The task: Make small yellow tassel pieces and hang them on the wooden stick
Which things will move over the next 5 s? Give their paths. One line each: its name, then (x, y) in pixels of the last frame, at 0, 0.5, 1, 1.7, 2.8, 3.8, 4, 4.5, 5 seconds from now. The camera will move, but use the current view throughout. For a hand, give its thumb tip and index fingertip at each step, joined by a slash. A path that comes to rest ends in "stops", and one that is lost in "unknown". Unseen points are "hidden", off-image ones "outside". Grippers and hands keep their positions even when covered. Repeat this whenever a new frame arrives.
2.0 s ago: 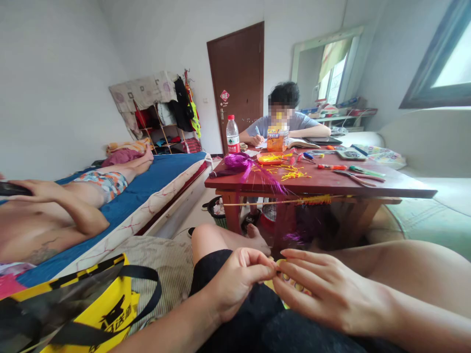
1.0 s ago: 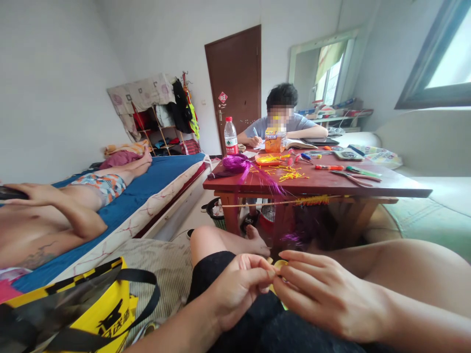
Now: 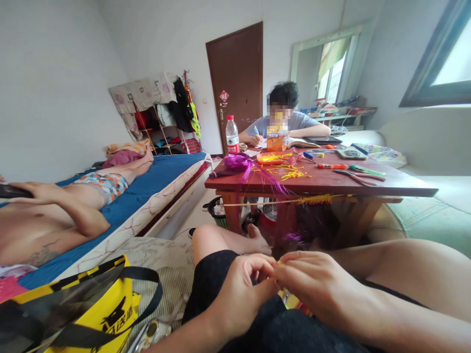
small yellow tassel piece: (278, 264) hidden hidden (279, 289) (280, 301) (277, 296) (276, 299) (278, 291) (280, 289)
left hand: (290, 281)/(283, 291) (277, 292)/(286, 293) (269, 270)/(278, 273) (272, 296)/(280, 288) (279, 300)/(282, 307) (273, 299)/(273, 304) (271, 307)/(273, 314) (277, 289)/(277, 291) (282, 294)/(277, 294)
right hand: (283, 281)/(275, 287) (272, 263)/(278, 273) (278, 265)/(275, 273) (279, 290)/(289, 302) (283, 304)/(286, 313) (276, 301)/(284, 311) (276, 304)/(282, 315) (278, 298)/(279, 309) (285, 289)/(278, 295)

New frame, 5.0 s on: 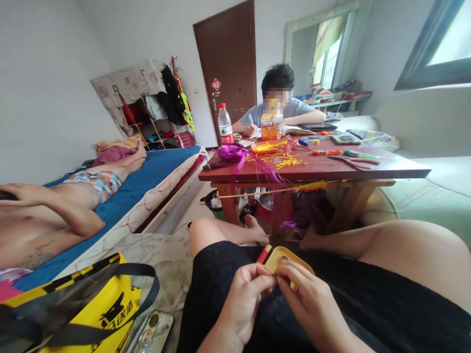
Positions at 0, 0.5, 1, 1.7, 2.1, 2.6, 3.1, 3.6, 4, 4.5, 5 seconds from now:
small yellow tassel piece: (275, 277) (272, 280) (272, 282) (273, 281) (271, 277) (271, 280) (273, 277) (271, 279) (271, 284) (272, 280) (275, 289)
left hand: (277, 282)/(272, 281) (275, 282)/(267, 280) (275, 285)/(268, 280) (273, 277)/(270, 297) (268, 275)/(272, 291) (267, 276)/(270, 293) (282, 286)/(287, 293) (268, 284)/(264, 301) (269, 282)/(265, 300) (277, 290)/(280, 300) (286, 307)/(280, 323)
right hand: (280, 276)/(274, 282) (281, 285)/(272, 293) (280, 285)/(269, 290) (277, 285)/(274, 296) (274, 280)/(268, 288) (271, 281)/(274, 296) (275, 278)/(274, 286) (268, 287)/(270, 303) (267, 287)/(270, 302) (268, 282)/(277, 303) (275, 286)/(274, 295)

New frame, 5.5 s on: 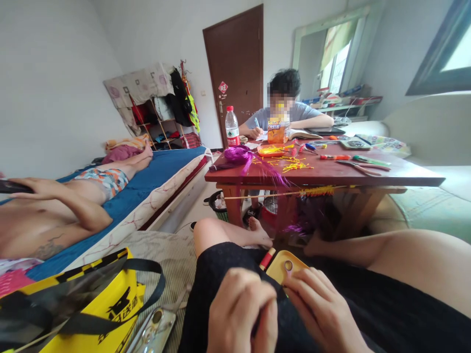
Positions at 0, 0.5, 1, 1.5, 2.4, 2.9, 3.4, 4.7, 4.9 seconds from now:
small yellow tassel piece: (284, 287) (276, 287) (277, 295) (278, 296) hidden hidden hidden (286, 301) (287, 301)
left hand: (264, 297)/(273, 299) (274, 285)/(276, 303) (276, 288)/(272, 309) (275, 290)/(272, 309) (282, 301)/(271, 312) (278, 314)/(280, 332) (282, 293)/(270, 308) (281, 288)/(276, 312) (280, 287)/(274, 312)
right hand: (294, 286)/(285, 289) (281, 297)/(277, 310) (280, 299)/(280, 313) (282, 300)/(281, 310) (300, 317)/(277, 307) (286, 317)/(289, 324) (292, 308)/(279, 314) (286, 303)/(280, 309) (282, 302)/(283, 312)

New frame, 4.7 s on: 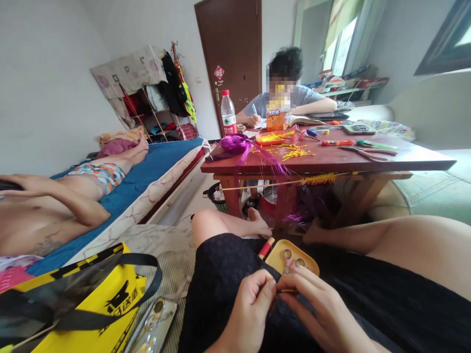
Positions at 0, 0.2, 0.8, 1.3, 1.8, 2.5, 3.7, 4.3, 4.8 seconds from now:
small yellow tassel piece: (284, 290) (285, 290) (287, 291) (289, 292) (290, 298) (288, 288) (270, 264) (271, 264) (286, 280)
left hand: (279, 278)/(274, 302) (278, 277)/(272, 302) (277, 276)/(274, 301) (280, 281)/(275, 303) (280, 280)/(274, 298) (286, 288)/(280, 305) (268, 263)/(266, 277) (269, 266)/(267, 281) (282, 276)/(281, 295)
right hand: (284, 293)/(278, 298) (280, 291)/(281, 302) (283, 293)/(283, 299) (282, 294)/(282, 299) (284, 299)/(284, 307) (291, 289)/(288, 292) (286, 282)/(284, 275) (292, 275)/(291, 266) (294, 266)/(294, 277)

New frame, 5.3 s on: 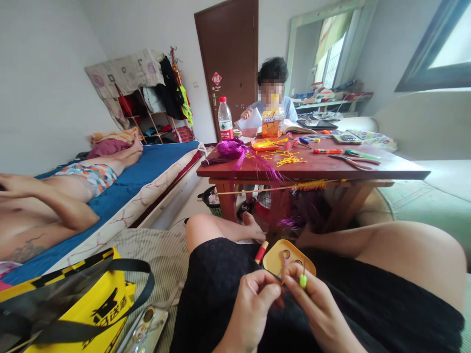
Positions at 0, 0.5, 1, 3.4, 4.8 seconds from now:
small yellow tassel piece: (281, 283) (261, 277) (262, 279) hidden hidden
red thread spool: (261, 252) (261, 252) (261, 252) hidden (300, 344)
green-handled thread snips: (302, 277) (285, 286) (283, 284) (297, 307) hidden
left hand: (282, 285)/(285, 298) (262, 276)/(264, 288) (261, 274)/(263, 287) unknown
right hand: (286, 274)/(286, 287) (293, 296)/(279, 285) (293, 299)/(279, 288) (308, 311)/(315, 326) (303, 291)/(311, 313)

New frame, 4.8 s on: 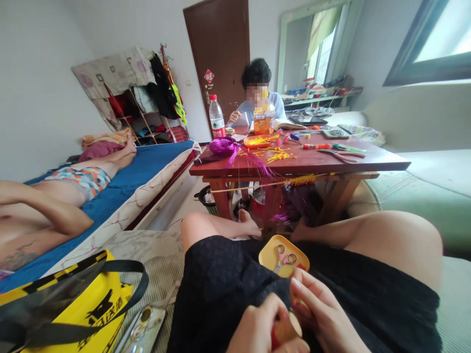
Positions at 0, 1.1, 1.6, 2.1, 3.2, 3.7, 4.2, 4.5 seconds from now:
small yellow tassel piece: hidden (293, 337) (294, 321) hidden (291, 340) (292, 336) (290, 328) (290, 322)
red thread spool: (285, 331) outside (295, 345) hidden outside outside outside outside
left hand: (309, 342)/(286, 339) outside outside/(288, 326) unknown
right hand: (289, 282)/(298, 302) (273, 306)/(290, 324) (283, 289)/(294, 306) (278, 310)/(297, 327) (268, 310)/(289, 325) (269, 301)/(288, 318) (269, 292)/(286, 312) (269, 287)/(286, 307)

